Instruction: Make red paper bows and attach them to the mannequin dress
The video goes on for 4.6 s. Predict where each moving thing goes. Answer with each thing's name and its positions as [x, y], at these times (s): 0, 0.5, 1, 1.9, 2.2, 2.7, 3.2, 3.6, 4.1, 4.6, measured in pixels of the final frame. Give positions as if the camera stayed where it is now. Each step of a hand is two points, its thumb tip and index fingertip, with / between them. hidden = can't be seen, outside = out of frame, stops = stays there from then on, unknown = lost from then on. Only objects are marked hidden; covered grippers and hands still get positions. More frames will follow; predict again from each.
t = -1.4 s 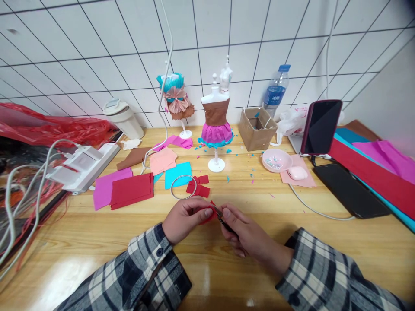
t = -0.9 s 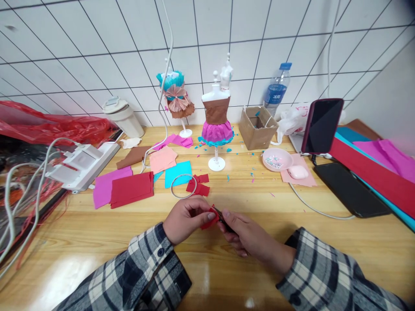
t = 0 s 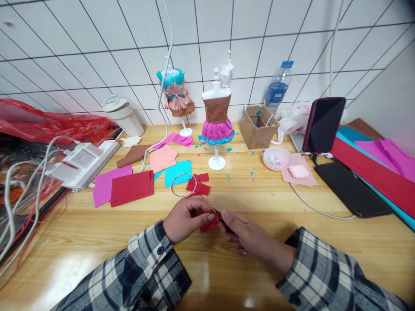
black thread snips: [222, 221] [222, 219] [223, 219] [232, 209] [237, 201] [247, 178] [235, 194] [226, 187] [206, 189] [203, 189]
small red paper strip: [209, 221] [209, 220] [209, 215] [213, 214] [215, 214] [225, 200] stops
left hand: [219, 217]/[212, 221] [218, 215]/[212, 219] [216, 213]/[212, 216] [218, 213]/[212, 214] [221, 219]/[219, 208] [192, 203]/[190, 193] [191, 202]/[192, 198] [183, 200]/[188, 196] [185, 198]/[190, 198] [166, 192]/[166, 186]
right hand: [221, 209]/[224, 231] [221, 209]/[225, 230] [221, 208]/[224, 229] [218, 218]/[219, 211] [223, 212]/[227, 211] [242, 186]/[242, 179] [234, 197]/[231, 196] [227, 190]/[218, 186] [211, 191]/[206, 187] [218, 189]/[209, 185]

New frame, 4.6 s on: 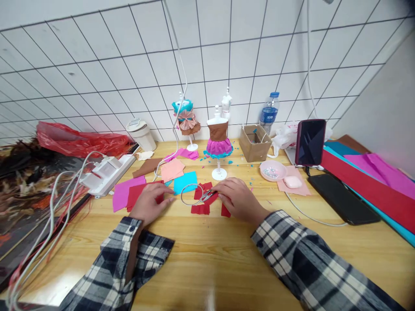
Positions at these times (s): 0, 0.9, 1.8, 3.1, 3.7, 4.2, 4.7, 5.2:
black thread snips: [207, 195] [207, 204] [209, 197] stops
thin white tape roll: [192, 194] [189, 188] [185, 185] [216, 197] stops
left hand: [176, 198]/[175, 193] [184, 196]/[183, 197] [178, 192]/[176, 192] [216, 214]/[227, 211] [216, 216]/[228, 214] [216, 217]/[228, 215] [215, 216]/[226, 211] [218, 218]/[225, 211]
right hand: [220, 195]/[213, 192] [214, 202]/[205, 203] [214, 199]/[206, 199] [227, 213]/[228, 193] [228, 210]/[230, 205] [228, 212]/[229, 202] [231, 208]/[234, 203] [233, 205]/[231, 205]

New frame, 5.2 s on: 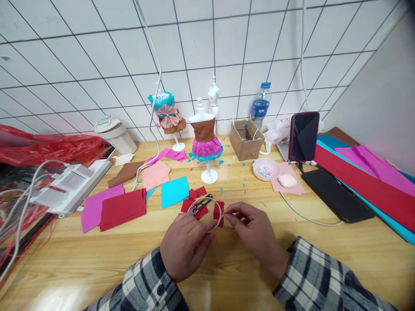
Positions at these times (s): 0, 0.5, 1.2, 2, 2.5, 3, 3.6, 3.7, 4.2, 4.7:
thin white tape roll: [204, 214] [202, 224] [169, 197] stops
short white tape strip: hidden [217, 233] [220, 223] [213, 219] stops
left hand: [209, 234]/[217, 224] [205, 230]/[208, 234] [188, 209]/[188, 201] [208, 228]/[221, 227] [218, 247]/[226, 229] [216, 233]/[221, 233] [211, 233]/[224, 230] [211, 234]/[224, 230] [216, 236]/[224, 234] [211, 231]/[219, 231]
right hand: [226, 216]/[223, 216] [231, 235]/[227, 240] [225, 217]/[229, 221] [225, 230]/[218, 224] [225, 229]/[219, 226] [219, 230]/[218, 233] [220, 230]/[215, 226] [221, 230]/[216, 225] [220, 229]/[220, 231] [218, 231]/[215, 232]

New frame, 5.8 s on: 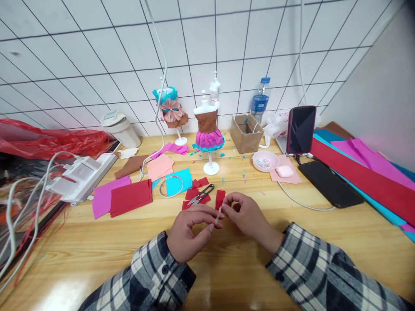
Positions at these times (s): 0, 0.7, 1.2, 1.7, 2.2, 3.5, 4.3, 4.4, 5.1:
short white tape strip: [219, 213] [251, 129] [254, 127] [247, 130] hidden hidden hidden hidden hidden
left hand: [213, 224]/[222, 230] [211, 231]/[222, 234] [213, 228]/[223, 231] [214, 230]/[224, 232] [214, 227]/[220, 234] [214, 214]/[206, 233] [255, 222]/[244, 213] [252, 221]/[243, 212] [242, 213]/[239, 208]
right hand: [224, 206]/[225, 208] [255, 125]/[256, 125] [259, 125]/[256, 123] [256, 128]/[249, 126] [228, 208]/[218, 203] [241, 205]/[234, 207] [251, 189]/[246, 191] [254, 188]/[248, 188] [258, 181]/[254, 182]

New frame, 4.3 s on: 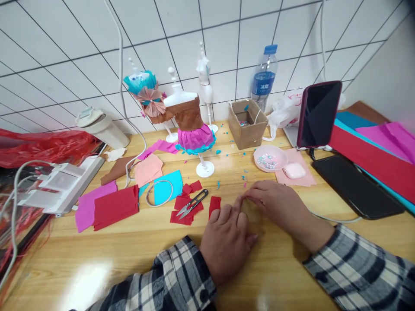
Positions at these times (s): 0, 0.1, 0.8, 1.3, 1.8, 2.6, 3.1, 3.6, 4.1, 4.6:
left hand: [256, 239]/[243, 226] [253, 237]/[242, 225] [240, 230]/[237, 222] [212, 227]/[212, 224] [215, 226]/[216, 225] stops
right hand: [252, 196]/[246, 197] [256, 195]/[249, 194] [261, 186]/[256, 186] [219, 227]/[221, 227] [221, 227]/[222, 226] [224, 225]/[222, 224] [223, 226]/[224, 226] stops

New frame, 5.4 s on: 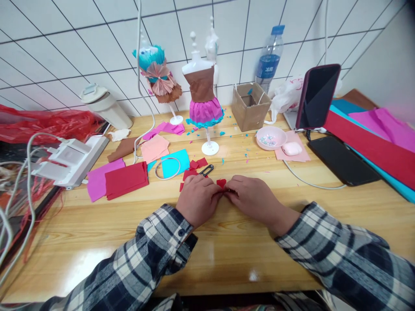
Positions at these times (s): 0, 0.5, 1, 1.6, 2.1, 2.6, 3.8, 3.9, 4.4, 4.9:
right hand: [228, 191]/[229, 193] [227, 192]/[228, 193] [227, 191]/[228, 193] [228, 191]/[229, 192] [228, 191]/[229, 192] [228, 190]/[229, 193] [228, 190]/[227, 193] [228, 191]/[228, 193] [234, 192]/[230, 194] [238, 182]/[233, 178]

